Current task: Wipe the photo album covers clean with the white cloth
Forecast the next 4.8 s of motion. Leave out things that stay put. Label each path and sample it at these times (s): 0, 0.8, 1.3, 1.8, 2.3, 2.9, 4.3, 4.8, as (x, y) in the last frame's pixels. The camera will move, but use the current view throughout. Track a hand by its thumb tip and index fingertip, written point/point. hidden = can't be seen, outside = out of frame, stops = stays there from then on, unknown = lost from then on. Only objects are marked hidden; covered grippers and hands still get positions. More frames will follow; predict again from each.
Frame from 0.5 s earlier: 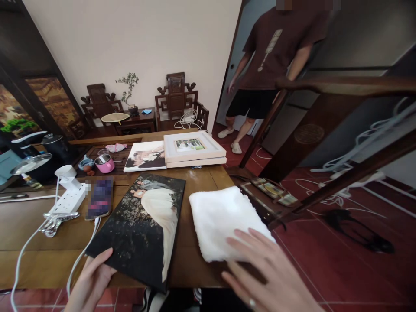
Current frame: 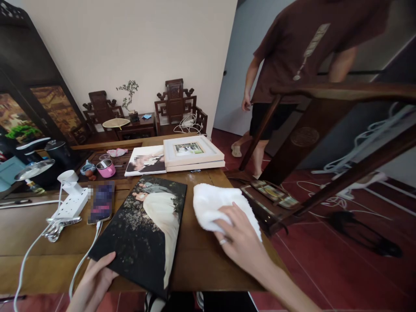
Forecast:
white fluffy cloth: (224, 209) (267, 199) (251, 177) (207, 192) (191, 193) (181, 195) (178, 195) (186, 226)
black wedding photo album: (147, 230) (169, 222) (182, 218) (184, 220) (181, 216) stops
right hand: (218, 225)/(213, 228) (258, 185)/(268, 173) (245, 177)/(255, 174) (216, 212)/(198, 208) (194, 207)/(185, 204) (183, 208)/(176, 207) (178, 203)/(174, 202) (188, 241)/(188, 246)

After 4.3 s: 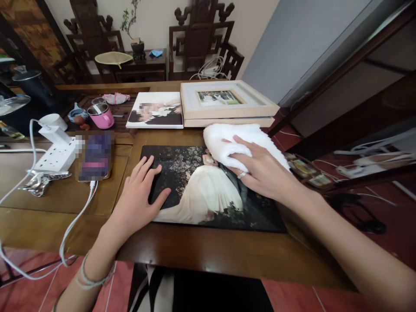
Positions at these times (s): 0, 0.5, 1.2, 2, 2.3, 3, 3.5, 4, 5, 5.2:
white fluffy cloth: (242, 149) (282, 228) (282, 211) (278, 195) (263, 164) (262, 167) (257, 184) (259, 140) (221, 190) (229, 185)
black wedding photo album: (208, 185) (208, 185) (208, 185) (208, 185) (209, 176) (208, 165) (204, 167) stops
right hand: (237, 167)/(224, 163) (299, 275)/(306, 295) (293, 253)/(293, 269) (286, 230)/(284, 242) (267, 194)/(256, 197) (271, 200)/(258, 203) (266, 219)/(257, 228) (252, 166)/(236, 165) (232, 225)/(221, 231) (243, 227)/(231, 234)

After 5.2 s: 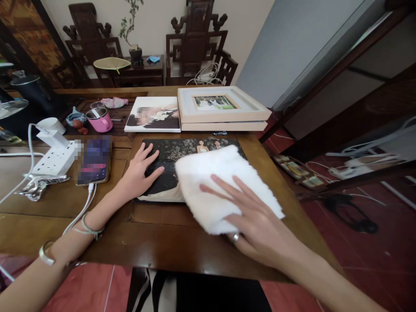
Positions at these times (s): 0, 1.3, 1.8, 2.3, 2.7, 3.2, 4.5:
white fluffy cloth: (222, 188) (224, 143) (252, 207) (231, 149) (255, 209) (227, 143) (220, 206)
left hand: (163, 168)/(160, 152) (153, 167)/(153, 152) (157, 167)/(157, 152) (157, 165)/(157, 152) unknown
right hand: (235, 227)/(224, 234) (219, 160)/(213, 160) (264, 245)/(271, 261) (227, 171)/(220, 172) (265, 247)/(274, 265) (223, 163)/(219, 162) (230, 244)/(220, 252)

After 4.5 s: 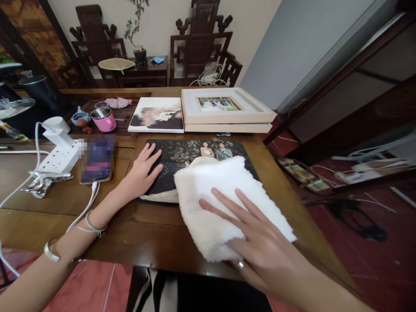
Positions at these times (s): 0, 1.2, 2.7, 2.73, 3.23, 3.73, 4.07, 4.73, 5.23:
white fluffy cloth: (226, 206) (203, 148) (219, 179) (223, 174) (186, 161) (213, 164) (179, 141) (237, 151) (207, 182)
left hand: (161, 166)/(162, 152) (157, 166)/(159, 151) (150, 162)/(155, 150) (149, 163)/(155, 150) (153, 154)/(158, 138) (152, 157)/(155, 146) (157, 159)/(164, 152) (156, 163)/(160, 152) (153, 164)/(158, 152)
right hand: (237, 244)/(227, 252) (187, 168)/(179, 162) (211, 207)/(200, 210) (213, 201)/(203, 202) (173, 190)/(164, 185) (206, 189)/(201, 190) (162, 142)/(156, 139) (231, 165)/(227, 169) (205, 215)/(199, 217)

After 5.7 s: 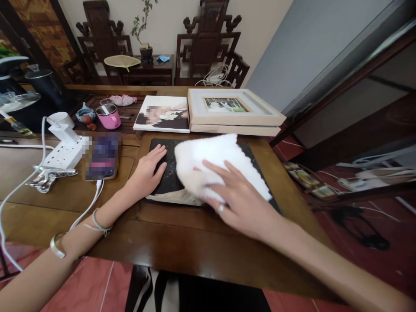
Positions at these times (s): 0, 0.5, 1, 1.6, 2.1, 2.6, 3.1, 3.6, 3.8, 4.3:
white fluffy cloth: (216, 168) (235, 157) (227, 206) (241, 147) (237, 195) (244, 161) (232, 172) (250, 174) (245, 192) (242, 166)
right hand: (208, 196)/(199, 195) (225, 181)/(218, 179) (230, 242)/(222, 249) (229, 165)/(222, 164) (245, 233)/(241, 240) (236, 191)/(232, 194) (235, 204)/(232, 209) (242, 207)/(243, 215) (247, 229)/(249, 241) (238, 194)/(238, 201)

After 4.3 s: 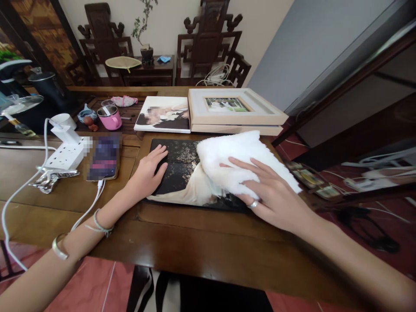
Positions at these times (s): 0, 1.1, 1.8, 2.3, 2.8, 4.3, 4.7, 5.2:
white fluffy cloth: (242, 165) (242, 158) (241, 172) (239, 182) (240, 171) (233, 167) (229, 179) (230, 163)
right hand: (238, 193)/(238, 200) (235, 186)/(235, 190) (239, 204)/(242, 213) (238, 215)/(241, 228) (233, 200)/(235, 210) (227, 195)/(224, 202) (227, 212)/(225, 221) (223, 192)/(220, 197)

